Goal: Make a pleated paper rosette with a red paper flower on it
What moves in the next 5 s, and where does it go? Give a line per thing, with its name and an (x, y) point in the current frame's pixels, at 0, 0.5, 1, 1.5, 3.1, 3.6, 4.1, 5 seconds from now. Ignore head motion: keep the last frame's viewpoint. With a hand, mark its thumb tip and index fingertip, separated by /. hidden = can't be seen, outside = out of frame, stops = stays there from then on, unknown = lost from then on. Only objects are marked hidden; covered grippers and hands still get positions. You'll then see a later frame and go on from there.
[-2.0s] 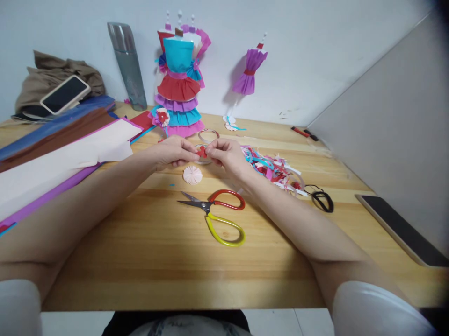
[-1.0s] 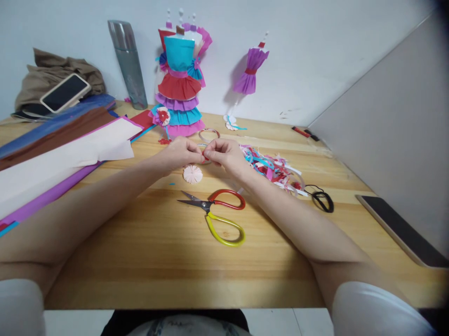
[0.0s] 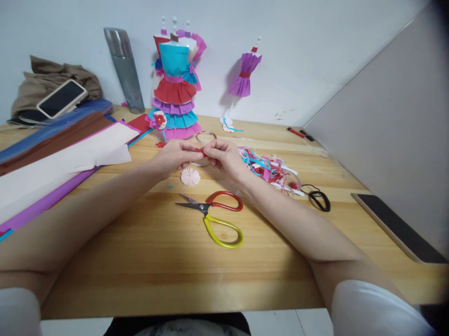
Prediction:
small red paper flower: (201, 150) (202, 149) (200, 148) (200, 148) (250, 125) (247, 134) (243, 137) (242, 137)
scissors with red and yellow handles: (207, 209) (207, 209) (207, 209) (207, 209) (258, 142) (253, 145) (249, 148) (249, 147)
left hand: (202, 156)/(202, 158) (207, 157)/(197, 161) (204, 153)/(198, 158) (202, 151)/(194, 155) (253, 126)/(247, 130) (250, 134)/(245, 137) (246, 138)/(243, 142) (245, 140)/(241, 141)
right hand: (200, 148)/(206, 154) (203, 146)/(208, 151) (202, 147)/(207, 151) (206, 156)/(210, 158) (254, 144)/(239, 152) unknown

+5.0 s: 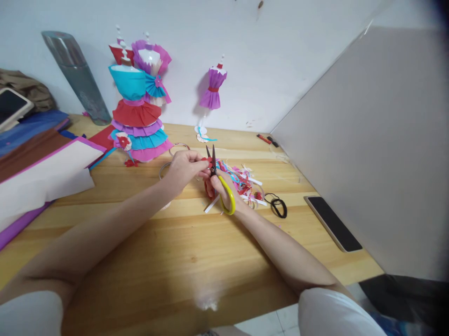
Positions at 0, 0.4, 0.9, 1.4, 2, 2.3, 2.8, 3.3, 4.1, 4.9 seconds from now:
right hand: (209, 177)/(206, 184) (209, 177)/(205, 185) (208, 175)/(205, 187) (213, 175)/(208, 185) (210, 177)/(202, 186) (210, 177)/(203, 187) (209, 177)/(206, 189) (208, 176)/(202, 188) (222, 176)/(212, 184) (219, 175)/(214, 188)

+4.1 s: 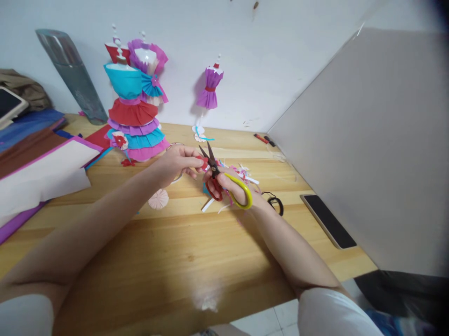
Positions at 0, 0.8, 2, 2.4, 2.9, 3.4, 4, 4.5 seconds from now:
small red paper flower: (203, 162) (201, 164) (200, 164) (180, 178) (173, 181) (170, 179) (160, 188) (160, 196)
scissors with red and yellow handles: (215, 173) (216, 172) (201, 214) stops
left hand: (207, 166)/(202, 166) (204, 166)/(199, 167) (203, 168)/(199, 169) (181, 180)/(179, 186) (176, 186)/(173, 185) (168, 184)/(166, 186) unknown
right hand: (218, 175)/(209, 183) (215, 174)/(211, 187) (207, 215)/(204, 210) (183, 187)/(179, 177) (167, 178)/(175, 181) (168, 176)/(176, 180) (159, 189)/(166, 189) (163, 198)/(167, 200)

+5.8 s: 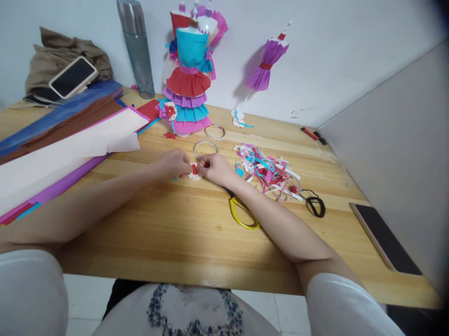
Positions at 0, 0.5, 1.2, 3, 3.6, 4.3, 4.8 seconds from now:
small red paper flower: (194, 169) (195, 168) (195, 169) (197, 168) (201, 168) (206, 162) (207, 162)
scissors with red and yellow handles: (232, 194) (232, 194) (232, 194) (232, 194) (232, 194) (234, 193) (238, 181)
left hand: (191, 171)/(185, 176) (191, 171)/(185, 175) (189, 163)/(183, 169) (194, 157)/(193, 160) (202, 170)/(195, 173) (206, 164)/(200, 169) (210, 165)/(201, 171)
right hand: (200, 170)/(199, 173) (200, 171)/(201, 174) (200, 171)/(202, 174) (199, 169)/(204, 173) (202, 171)/(208, 171) (244, 210)/(229, 191) (239, 192)/(234, 176)

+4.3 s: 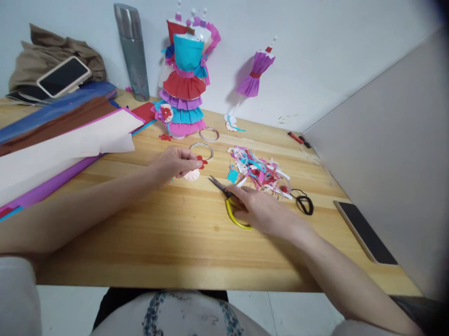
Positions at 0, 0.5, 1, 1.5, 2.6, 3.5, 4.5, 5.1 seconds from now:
small red paper flower: (202, 162) (203, 162) (204, 165) (207, 173) (208, 182) (211, 176) (208, 179) (210, 174)
scissors with red and yellow handles: (229, 193) (233, 182) (237, 163) (220, 168) (221, 174) (223, 172) (221, 172) (226, 168)
left hand: (202, 164)/(197, 169) (206, 165)/(197, 170) (206, 167)/(198, 172) (207, 174)/(201, 179) (207, 181)/(201, 186) (210, 176)/(204, 182) stops
right hand: (239, 210)/(224, 192) (234, 192)/(229, 177) (226, 174)/(228, 157) (205, 180)/(217, 153) (205, 183)/(211, 160) (206, 182)/(217, 162) (205, 182)/(213, 163) (211, 178)/(220, 161)

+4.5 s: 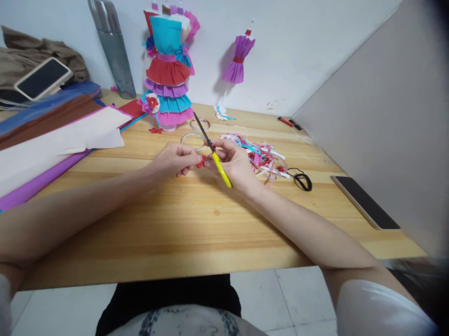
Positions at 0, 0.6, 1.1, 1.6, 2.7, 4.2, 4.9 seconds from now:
small red paper flower: (201, 161) (203, 156) (193, 131) (194, 136) (193, 139) (191, 137) (190, 140)
scissors with red and yellow handles: (213, 151) (217, 146) (208, 158) hidden (211, 160) stops
left hand: (201, 160)/(195, 169) (204, 159)/(197, 166) (196, 133)/(188, 146) (199, 138)/(191, 148) (199, 140)/(191, 147) (197, 139)/(190, 145) (193, 141)/(189, 146)
right hand: (198, 163)/(205, 146) (203, 156)/(212, 143) (207, 163)/(196, 163) unknown

